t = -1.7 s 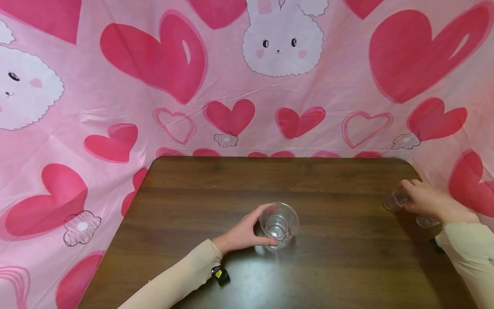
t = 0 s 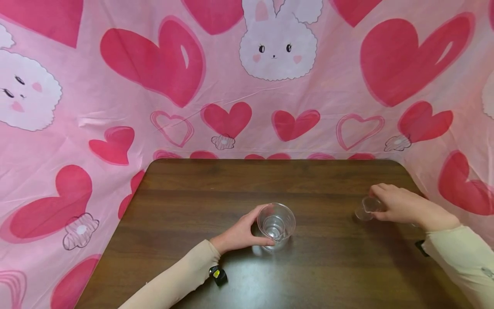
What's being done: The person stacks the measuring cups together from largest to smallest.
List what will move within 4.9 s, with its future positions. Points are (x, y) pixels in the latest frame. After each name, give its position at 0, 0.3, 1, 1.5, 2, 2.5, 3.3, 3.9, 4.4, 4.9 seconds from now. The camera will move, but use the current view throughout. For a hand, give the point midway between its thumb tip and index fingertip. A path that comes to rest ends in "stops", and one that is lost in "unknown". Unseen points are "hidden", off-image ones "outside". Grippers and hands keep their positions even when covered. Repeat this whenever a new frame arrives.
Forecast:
small clear measuring cup: (368, 209) (363, 210) (356, 210) (349, 210) (341, 210) (332, 209) (316, 206) (300, 205) (287, 209) (279, 213)
right hand: (375, 210) (370, 211) (363, 211) (354, 211) (346, 209) (337, 208) (320, 205) (303, 203) (289, 207) (283, 215)

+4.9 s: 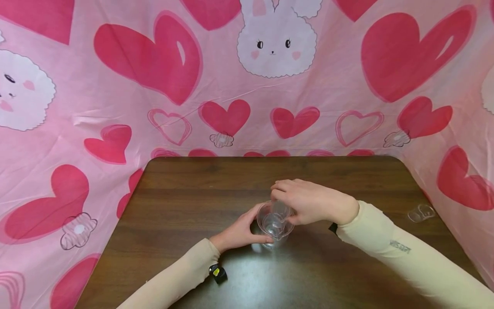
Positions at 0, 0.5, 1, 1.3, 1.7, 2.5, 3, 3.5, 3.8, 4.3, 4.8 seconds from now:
small clear measuring cup: (279, 212) (275, 217) (273, 221) stops
right hand: (282, 214) (276, 219) (274, 224) (274, 224) (273, 224) (273, 225) (275, 220) (287, 216) (298, 214) (314, 215) (327, 214)

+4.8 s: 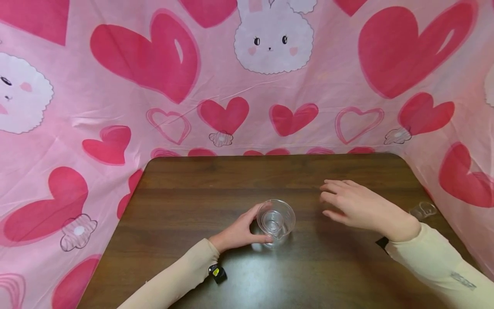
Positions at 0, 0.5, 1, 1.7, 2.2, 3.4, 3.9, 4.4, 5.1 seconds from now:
right hand: (327, 212) (338, 211) (350, 211) (368, 210) (379, 211) (408, 210) (414, 213) (430, 212) (431, 210)

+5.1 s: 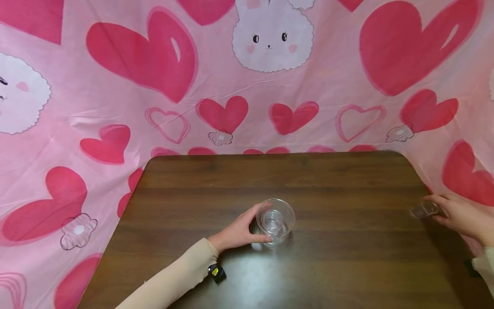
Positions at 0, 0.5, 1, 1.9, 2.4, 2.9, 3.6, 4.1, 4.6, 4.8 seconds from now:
smallest clear measuring cup: (424, 209) (423, 209) (425, 209) (411, 211) (406, 214) (397, 215) (386, 213) (377, 214) (367, 216) (364, 216)
right hand: (434, 210) (435, 211) (435, 211) (423, 213) (417, 216) (408, 216) (396, 215) (385, 217) (376, 218) (374, 218)

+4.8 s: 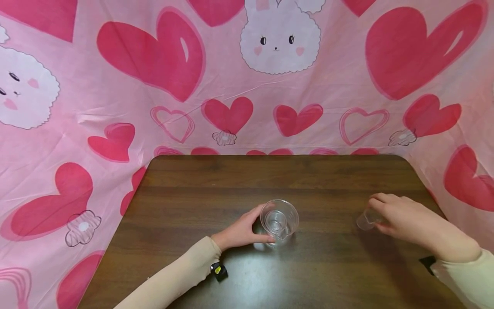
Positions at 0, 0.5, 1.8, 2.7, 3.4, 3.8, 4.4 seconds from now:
smallest clear measuring cup: (367, 219) (358, 219) (336, 215) (326, 212) (314, 208) (305, 207) (291, 207)
right hand: (376, 221) (366, 220) (342, 217) (334, 213) (320, 208) (309, 206) (295, 208)

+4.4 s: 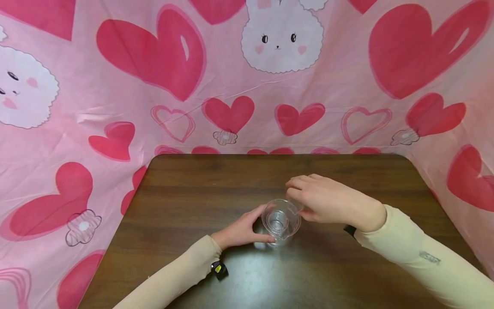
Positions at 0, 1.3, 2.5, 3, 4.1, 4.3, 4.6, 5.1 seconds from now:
smallest clear measuring cup: (293, 207) (278, 217) (279, 222) stops
right hand: (297, 208) (281, 216) (279, 221) (278, 219) (292, 216) (295, 215) (300, 214) (311, 213)

